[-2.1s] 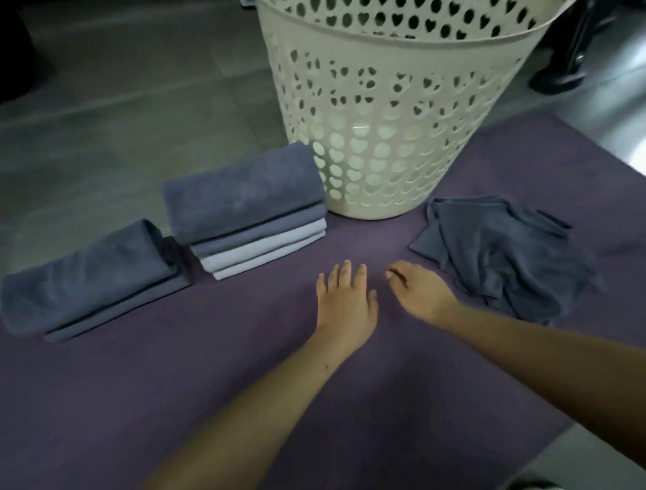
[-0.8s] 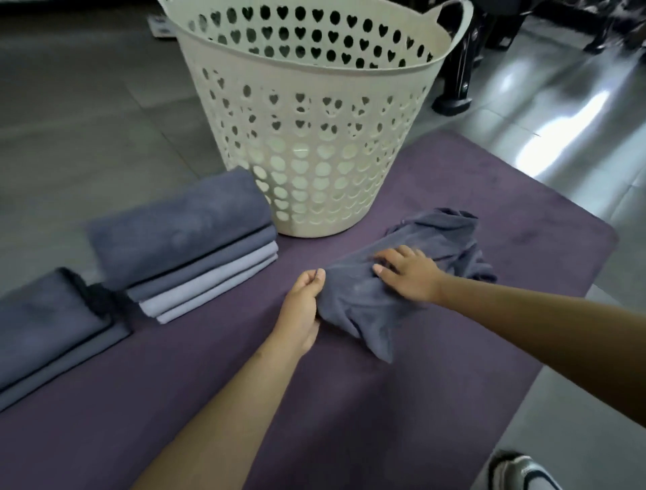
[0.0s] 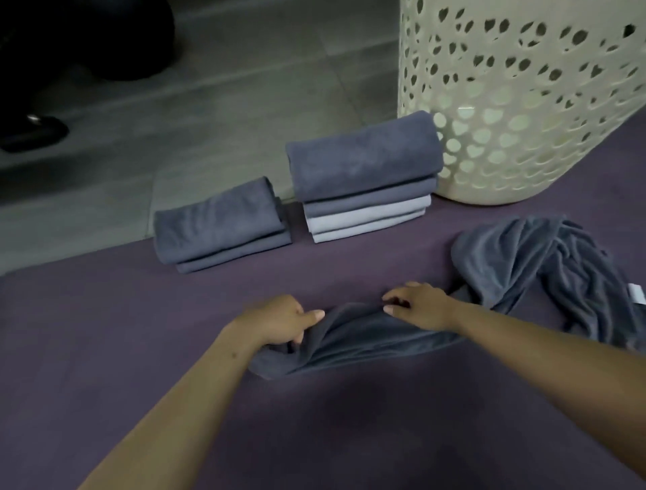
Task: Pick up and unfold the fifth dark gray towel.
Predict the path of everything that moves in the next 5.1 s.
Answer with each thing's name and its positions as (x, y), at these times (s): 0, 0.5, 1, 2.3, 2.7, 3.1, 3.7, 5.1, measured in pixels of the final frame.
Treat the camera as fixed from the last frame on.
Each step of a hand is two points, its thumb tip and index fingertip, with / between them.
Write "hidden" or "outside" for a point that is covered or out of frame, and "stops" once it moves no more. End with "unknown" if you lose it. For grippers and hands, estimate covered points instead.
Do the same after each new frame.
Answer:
dark gray towel with white logo: (474, 288) (492, 307) (427, 318) (408, 346) (398, 348) (396, 347) (412, 360) (402, 290)
left hand: (324, 313)/(300, 340) (345, 294)/(346, 303) (339, 313)/(322, 259) (342, 313)/(327, 326) (316, 290)/(311, 273) (332, 284)/(321, 296) (351, 331)/(344, 342) (256, 195)/(265, 203)
right hand: (383, 304)/(383, 299) (393, 293)/(409, 312) (370, 270)/(377, 278) (463, 290)/(478, 301) (421, 270)/(423, 281) (401, 258)/(390, 255) (382, 315)/(365, 286) (388, 97)/(370, 126)

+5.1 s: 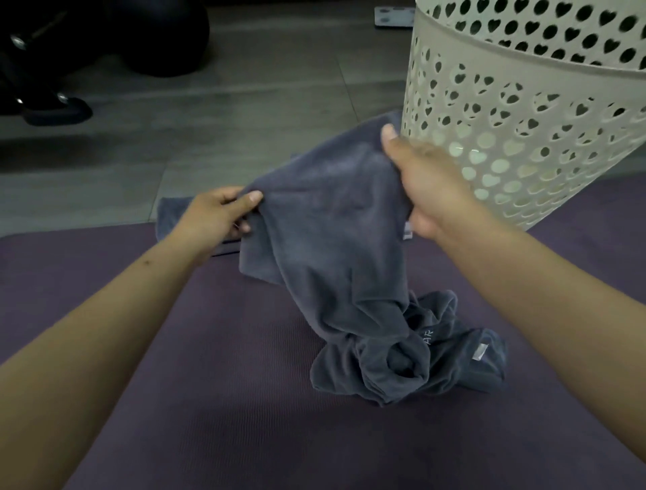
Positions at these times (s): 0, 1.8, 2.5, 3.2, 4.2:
dark gray towel with white logo: (368, 288) (209, 360) (218, 382) (218, 387) (228, 386)
left hand: (257, 193)/(264, 201) outside outside outside/(90, 489) (292, 383)/(293, 354)
right hand: (381, 125)/(364, 147) (152, 224)/(155, 234) (136, 271)/(144, 267) (160, 279)/(172, 277) (322, 348)/(334, 349)

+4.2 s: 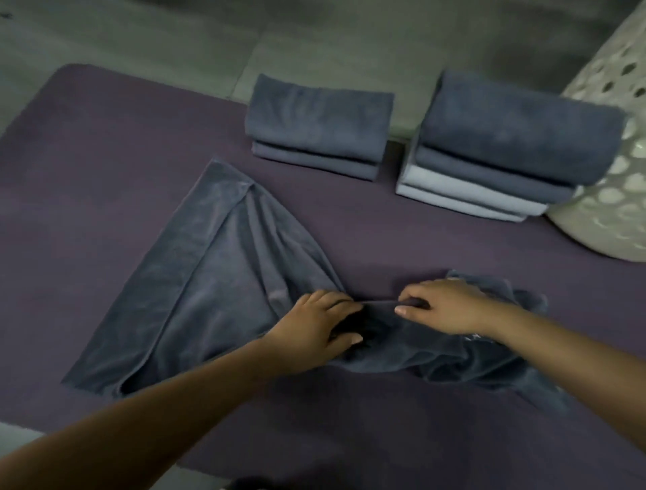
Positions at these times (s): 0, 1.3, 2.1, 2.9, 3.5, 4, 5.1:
dark gray towel with white logo: (288, 308) (395, 343) (410, 356) (553, 377) (569, 406) (635, 442) (422, 358)
left hand: (361, 333)/(361, 302) (515, 308)/(475, 318) (551, 347)/(528, 347) outside outside outside (443, 226)/(448, 235)
right hand: (395, 309)/(403, 312) (605, 365)/(607, 375) (553, 404)/(557, 407) outside outside outside (461, 333)/(462, 353)

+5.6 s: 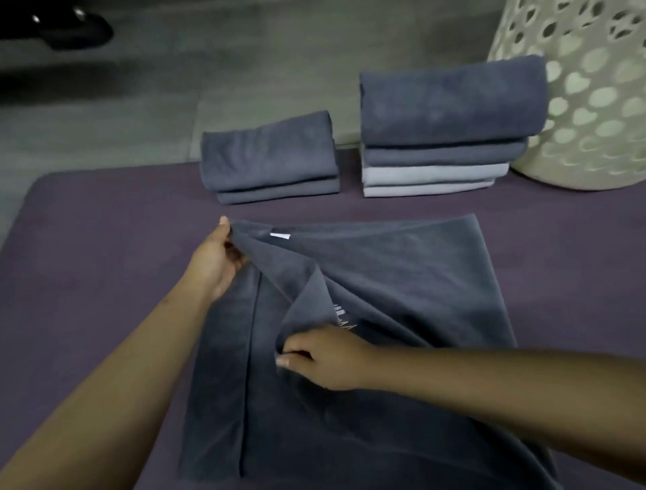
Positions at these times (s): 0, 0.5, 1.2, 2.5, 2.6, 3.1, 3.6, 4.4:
dark gray towel with white logo: (363, 349) (361, 353) (362, 333) (358, 349) (356, 347) (357, 348) (358, 352) (348, 342)
left hand: (227, 217)/(252, 224) (238, 246)/(231, 249) (229, 219)/(224, 223) (245, 282)/(238, 293) (227, 285)/(213, 298) (221, 330)/(229, 336) (207, 348)/(208, 371) (198, 422)/(192, 428)
right hand: (274, 354)/(301, 366) (395, 242)/(388, 222) (445, 220)/(456, 226) (369, 321)/(371, 275) (371, 330)/(370, 276) (368, 347)/(372, 280) (370, 359)/(365, 309) outside/(473, 462)

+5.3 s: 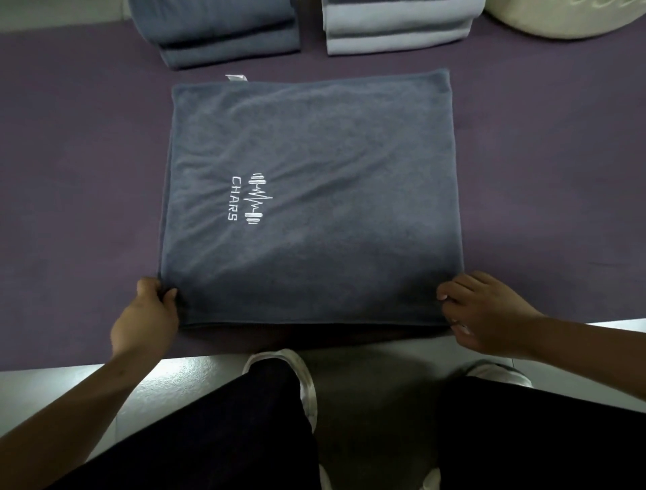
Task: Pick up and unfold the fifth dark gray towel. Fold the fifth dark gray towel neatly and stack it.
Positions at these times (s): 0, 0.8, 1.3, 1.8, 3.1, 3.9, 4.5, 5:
dark gray towel with white logo: (313, 204) (309, 204) (364, 197) (380, 202) (387, 212) (390, 209) (389, 207) (387, 201)
left hand: (170, 290)/(156, 296) (187, 268)/(174, 269) (385, 229)/(366, 179) (342, 252)/(351, 223) (358, 102)/(354, 66) (350, 95)/(352, 73) (387, 134)/(381, 94) (363, 254)/(358, 206)
right hand: (455, 328)/(453, 317) (424, 307)/(416, 268) (421, 202)/(400, 207) (423, 254)/(432, 246) (417, 64)/(417, 65) (441, 75)/(453, 54) (406, 121)/(411, 91) (418, 247)/(429, 207)

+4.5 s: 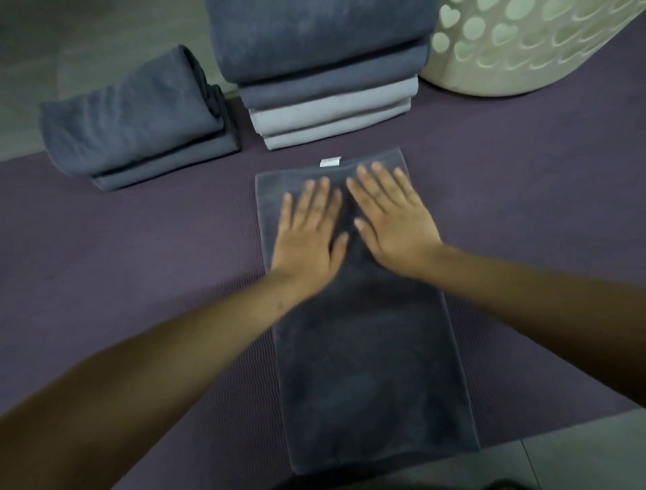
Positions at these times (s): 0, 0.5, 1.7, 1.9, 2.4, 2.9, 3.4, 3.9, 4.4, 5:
dark gray towel with white logo: (358, 308) (355, 303) (354, 322) (349, 320) (345, 246) (342, 226) (342, 220) (339, 222) (338, 222) (341, 226)
left hand: (342, 230)/(328, 188) (338, 373)/(325, 312) (321, 460)/(318, 442) (279, 449)/(307, 387) (253, 205)/(268, 241) (257, 182)/(259, 201) (264, 181)/(257, 195) (275, 245)/(266, 259) (321, 236)/(310, 197) (327, 221)/(307, 178)
right hand: (359, 215)/(359, 179) (399, 356)/(404, 300) (458, 434)/(438, 400) (491, 418)/(439, 356) (411, 173)/(412, 211) (392, 157)/(404, 170) (384, 155)/(402, 161) (405, 225)/(426, 226) (362, 221)/(361, 190) (348, 207)/(347, 165)

